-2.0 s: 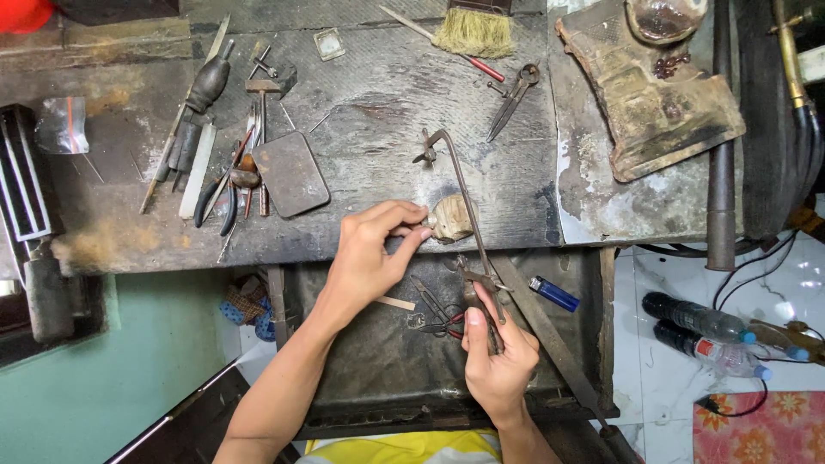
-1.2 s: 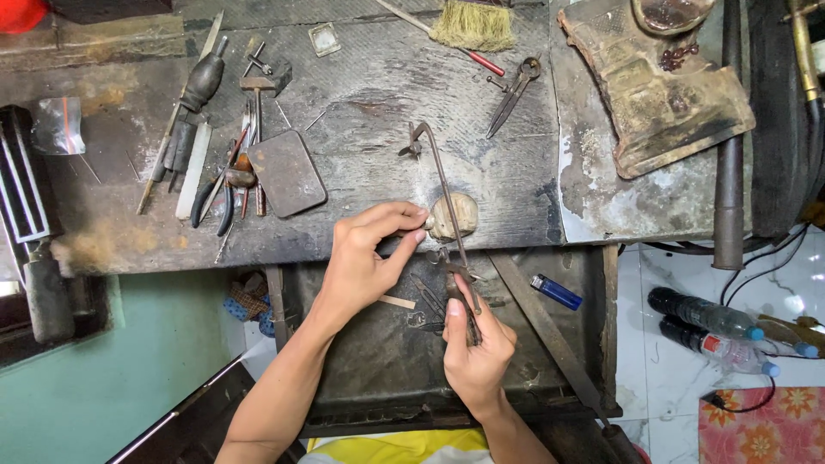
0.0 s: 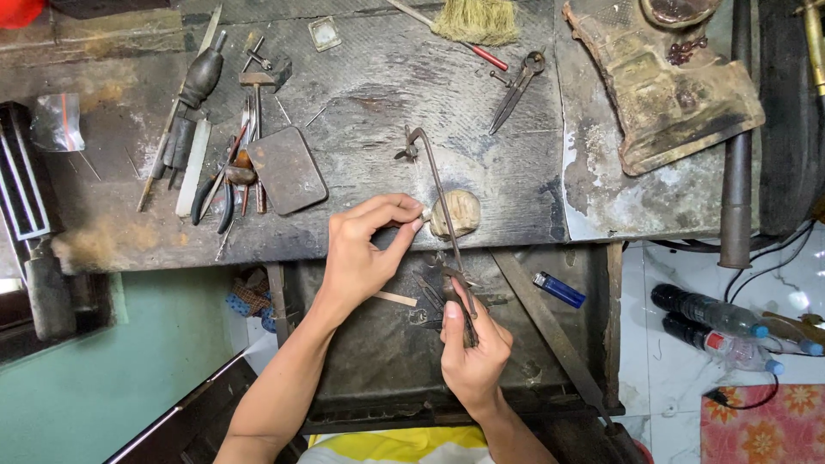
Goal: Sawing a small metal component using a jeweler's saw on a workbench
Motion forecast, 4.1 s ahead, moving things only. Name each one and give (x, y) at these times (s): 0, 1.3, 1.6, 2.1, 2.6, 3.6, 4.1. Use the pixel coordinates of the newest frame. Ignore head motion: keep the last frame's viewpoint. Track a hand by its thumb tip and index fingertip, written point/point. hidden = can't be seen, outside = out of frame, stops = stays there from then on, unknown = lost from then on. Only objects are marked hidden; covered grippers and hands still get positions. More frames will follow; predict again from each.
jeweler's saw: (446, 236) (445, 233) (445, 264) (451, 262) (444, 228) (449, 249) (446, 253)
right hand: (454, 307)/(454, 282) (444, 307)/(447, 281) (440, 340)/(445, 309) (449, 340)/(452, 307) (443, 306)/(443, 273) (447, 324)/(448, 289) (440, 335)/(445, 299)

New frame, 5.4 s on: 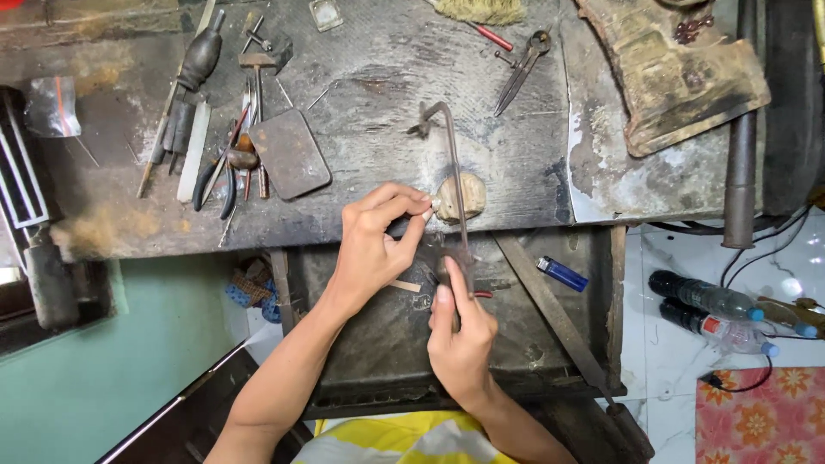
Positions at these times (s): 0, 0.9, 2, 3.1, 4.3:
jeweler's saw: (454, 214) (455, 252) (456, 222) (455, 241) (454, 220)
right hand: (443, 293)/(447, 260) (439, 317)/(444, 289) (451, 303)/(451, 271) (453, 324)/(453, 288) (453, 300)/(453, 266)

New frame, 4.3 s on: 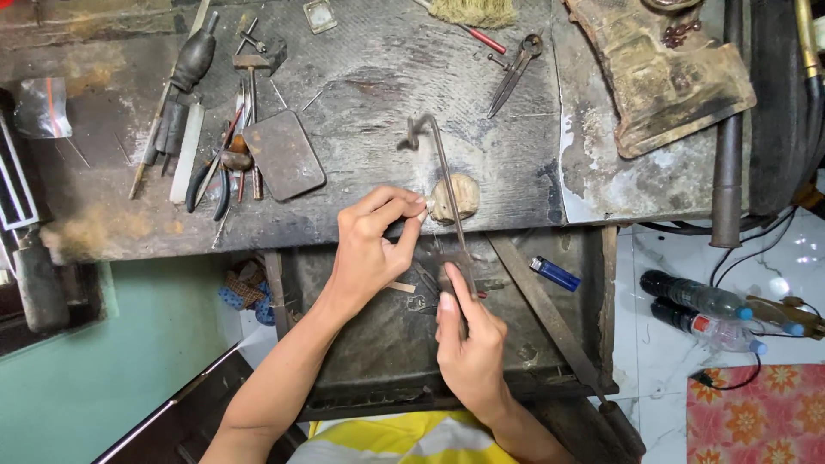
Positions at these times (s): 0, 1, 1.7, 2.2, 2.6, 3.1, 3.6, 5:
jeweler's saw: (449, 222) (448, 218) (515, 212) (498, 214) (500, 213) (500, 214) (495, 212) (537, 177)
left hand: (416, 210)/(419, 213) (414, 209)/(419, 214) (427, 213)/(429, 195) (422, 208)/(423, 194) (419, 212)/(414, 181) (415, 214)/(407, 170) (408, 205)/(424, 198) (330, 366)/(343, 372)
right hand: (448, 301)/(448, 268) (447, 299)/(447, 265) (496, 295)/(500, 267) (487, 284)/(495, 257) (488, 281)/(494, 256) (487, 280)/(494, 254) (482, 279)/(488, 254) (561, 242)/(579, 220)

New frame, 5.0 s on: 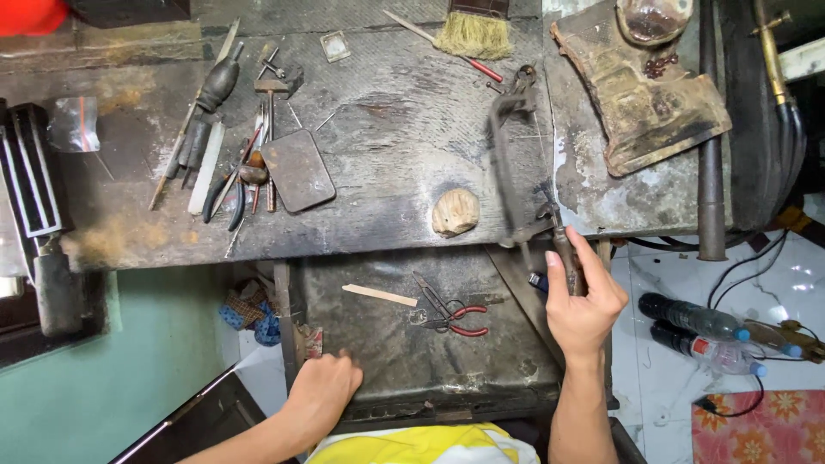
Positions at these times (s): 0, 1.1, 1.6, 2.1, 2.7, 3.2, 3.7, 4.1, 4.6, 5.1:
small silver ring: hidden (466, 208) (459, 223) (463, 234) stops
left hand: (330, 381)/(343, 388) (466, 226)/(467, 191) (454, 231)/(455, 206) (461, 245)/(462, 219) (457, 247)/(457, 223) (460, 246)/(461, 226) (466, 251)/(465, 230) (461, 247)/(458, 206) (462, 242)/(451, 192) (457, 237)/(447, 193)
right hand: (555, 254)/(571, 232) (508, 222)/(509, 210) (463, 232)/(459, 229) (466, 242)/(462, 239) (464, 247)/(455, 245) (470, 247)/(463, 248) (470, 247)/(465, 248) (473, 251)/(467, 247) (469, 247)/(466, 246) (466, 247)/(459, 242)

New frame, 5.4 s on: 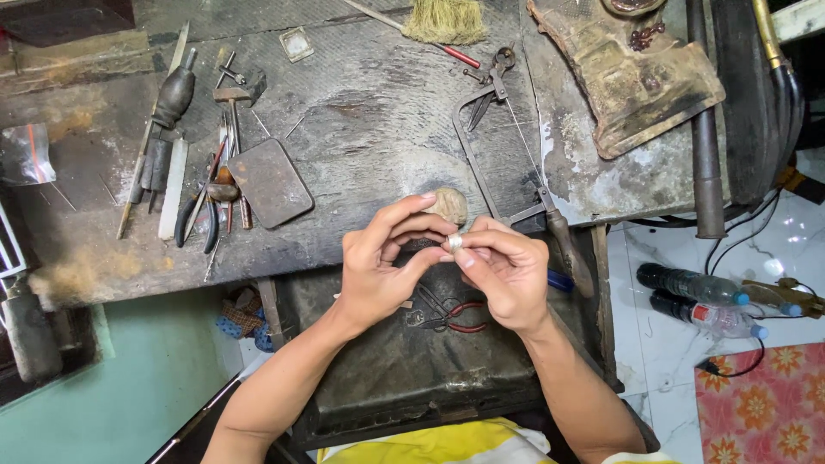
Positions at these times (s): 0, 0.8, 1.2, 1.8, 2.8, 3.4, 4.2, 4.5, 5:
small silver ring: (454, 242) (451, 238) (446, 241) (418, 231) (377, 234) (377, 234) (376, 228) (394, 223) (404, 227)
left hand: (448, 247)/(433, 197) (448, 247)/(438, 203) (446, 245)/(450, 222) (416, 235)/(420, 222) (495, 401)/(497, 345) (424, 330)/(442, 304) (379, 234)/(376, 216) (402, 240)/(395, 214) (406, 240)/(400, 220)
right hand: (457, 251)/(450, 249) (463, 244)/(470, 234) (448, 252)/(448, 242) (461, 242)/(466, 245) (482, 383)/(438, 274) (420, 379)/(393, 329) (501, 298)/(505, 291) (513, 293)/(512, 285) (572, 259)/(577, 264)

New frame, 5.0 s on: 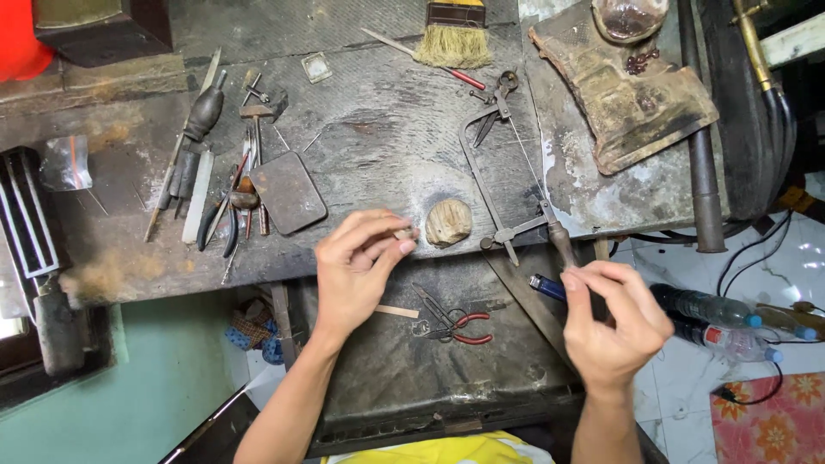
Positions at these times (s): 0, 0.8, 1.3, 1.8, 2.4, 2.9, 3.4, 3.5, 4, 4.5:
small silver ring: (411, 233) (420, 257) (422, 245) (454, 229) (451, 223) (409, 223) stops
red-handled needle file: (424, 58) (414, 53) (413, 99) (497, 261) (501, 219) (491, 176) (492, 179) (491, 180) (497, 182) (503, 190)
dark bulb-handled tool: (205, 110) (205, 110) (205, 110) (205, 110) (205, 110) (205, 110) (205, 110) (205, 110) (209, 106) (365, 186)
left hand: (412, 246)/(407, 226) (426, 268)/(422, 265) (421, 251)/(413, 237) (465, 237)/(459, 219) (452, 228)/(456, 214) (309, 213)/(301, 199) (177, 216)/(159, 200) (184, 202)/(157, 193) (209, 133)/(181, 101) (357, 195)/(353, 182)
right hand: (571, 266)/(576, 271) (462, 93)/(449, 52) (458, 141)/(447, 135) (495, 292)/(498, 260) (521, 248)/(515, 229) (501, 199)/(500, 188) (511, 216)/(513, 208) (512, 219)/(512, 212) (512, 232)/(511, 227) (452, 240)/(469, 201)

